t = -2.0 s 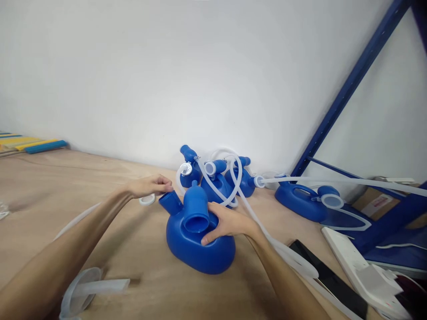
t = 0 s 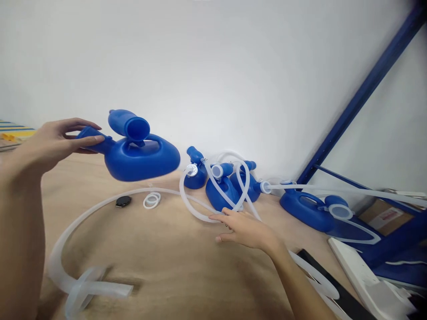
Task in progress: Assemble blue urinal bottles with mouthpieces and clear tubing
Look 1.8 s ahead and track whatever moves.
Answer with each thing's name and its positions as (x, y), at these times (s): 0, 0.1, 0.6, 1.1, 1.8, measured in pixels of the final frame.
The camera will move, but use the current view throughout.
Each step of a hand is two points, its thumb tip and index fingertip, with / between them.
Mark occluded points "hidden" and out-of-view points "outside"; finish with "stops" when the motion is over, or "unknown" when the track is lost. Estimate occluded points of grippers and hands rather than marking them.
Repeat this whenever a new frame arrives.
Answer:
blue urinal bottle with mouthpiece: (139, 155) (133, 151) (125, 169) stops
looped clear tube: (238, 205) (238, 205) (237, 206) (242, 227) (223, 232)
left hand: (110, 140)/(103, 131) (111, 142)/(100, 135) (114, 160)/(101, 156) (179, 164)/(174, 156) (190, 182)/(187, 174)
right hand: (217, 238)/(208, 217) (216, 238)/(208, 218) (221, 228)/(217, 221) (192, 272)/(195, 250) (211, 223)/(208, 199)

